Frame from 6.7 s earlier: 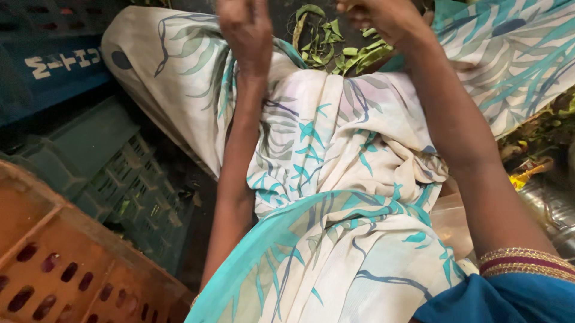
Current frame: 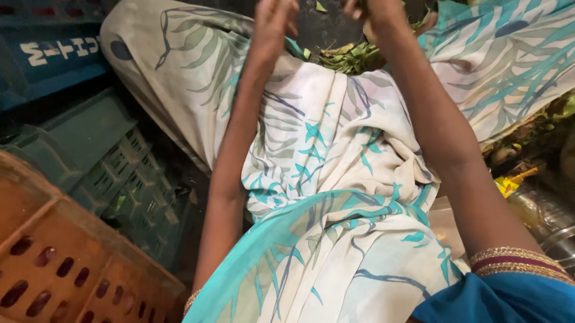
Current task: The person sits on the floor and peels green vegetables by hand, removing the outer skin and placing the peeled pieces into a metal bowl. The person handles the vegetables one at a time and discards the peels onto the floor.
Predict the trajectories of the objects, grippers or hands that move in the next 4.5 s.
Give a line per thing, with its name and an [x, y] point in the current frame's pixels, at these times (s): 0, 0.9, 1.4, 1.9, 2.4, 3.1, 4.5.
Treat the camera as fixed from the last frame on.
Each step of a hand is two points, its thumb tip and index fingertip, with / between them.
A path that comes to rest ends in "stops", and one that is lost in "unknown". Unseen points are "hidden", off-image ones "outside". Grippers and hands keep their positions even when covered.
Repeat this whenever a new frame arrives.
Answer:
left hand: outside/[295, 7] [304, 26]/[304, 25] outside outside outside/[287, 1] [309, 32]/[309, 22] outside

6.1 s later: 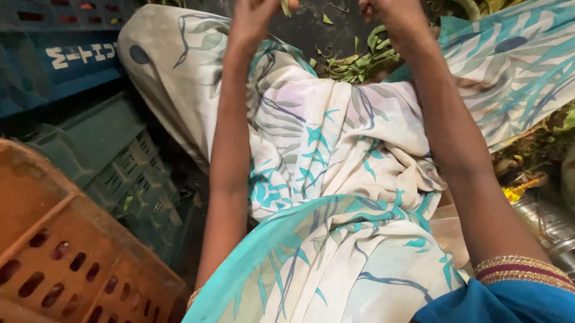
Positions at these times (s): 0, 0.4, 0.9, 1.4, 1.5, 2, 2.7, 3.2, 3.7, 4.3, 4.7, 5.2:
green bean pod: [286, 7] [324, 11] [319, 2] [330, 5] [330, 5] [330, 9] [326, 5] [327, 5] [329, 8] [322, 8] [323, 10] [315, 12]
left hand: outside/[293, 4] [313, 3]/[324, 14] [310, 3]/[315, 4] [324, 12]/[320, 2] [324, 13]/[321, 1] [326, 14]/[322, 7] [321, 13]/[313, 12] [321, 10]/[321, 13] outside [320, 12]/[325, 13] [322, 16]/[335, 30] [305, 2]/outside
right hand: outside/[363, 1] outside/[353, 3] outside/[357, 5] [344, 4]/[343, 4] [342, 4]/[343, 4] [335, 2]/[337, 4] [330, 8]/[332, 5] [332, 12]/[335, 14] outside/[357, 1] outside [337, 12]/[336, 13] [358, 1]/[351, 4]

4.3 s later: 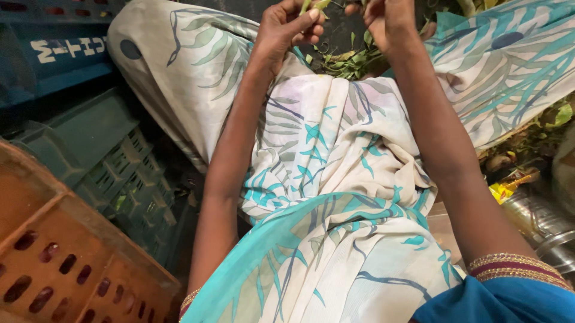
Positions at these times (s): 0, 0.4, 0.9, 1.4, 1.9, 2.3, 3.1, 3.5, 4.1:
green bean pod: [313, 5] [314, 7] [306, 9] [293, 6] [312, 7] outside hidden hidden hidden
green bean pod: hidden hidden hidden hidden hidden hidden hidden [340, 4] [326, 8]
left hand: [311, 10]/[316, 10] [313, 13]/[327, 27] outside [283, 3]/outside [295, 2]/outside [299, 7]/outside [308, 41]/[322, 17] [328, 34]/[327, 11] [320, 24]/[317, 20]
right hand: outside [329, 9]/[327, 10] outside/[342, 0] [298, 17]/[298, 13] [334, 13]/[331, 6] [313, 17]/[317, 9] [375, 11]/[375, 8] [352, 22]/[359, 18] [342, 27]/[339, 18]

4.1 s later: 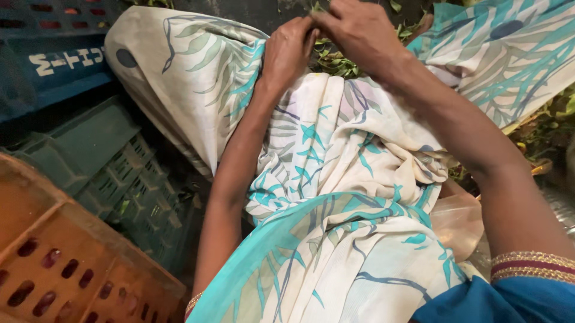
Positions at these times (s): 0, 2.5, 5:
left hand: [312, 28]/[309, 24] outside outside/[269, 5]
right hand: [333, 29]/[329, 20] outside/[342, 2] outside/[330, 11]

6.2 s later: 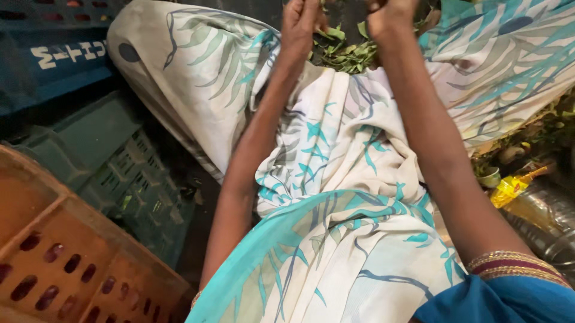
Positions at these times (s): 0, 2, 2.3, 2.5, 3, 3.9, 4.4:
left hand: outside/[329, 6] [314, 11]/[314, 9] [320, 13]/[309, 1] unknown

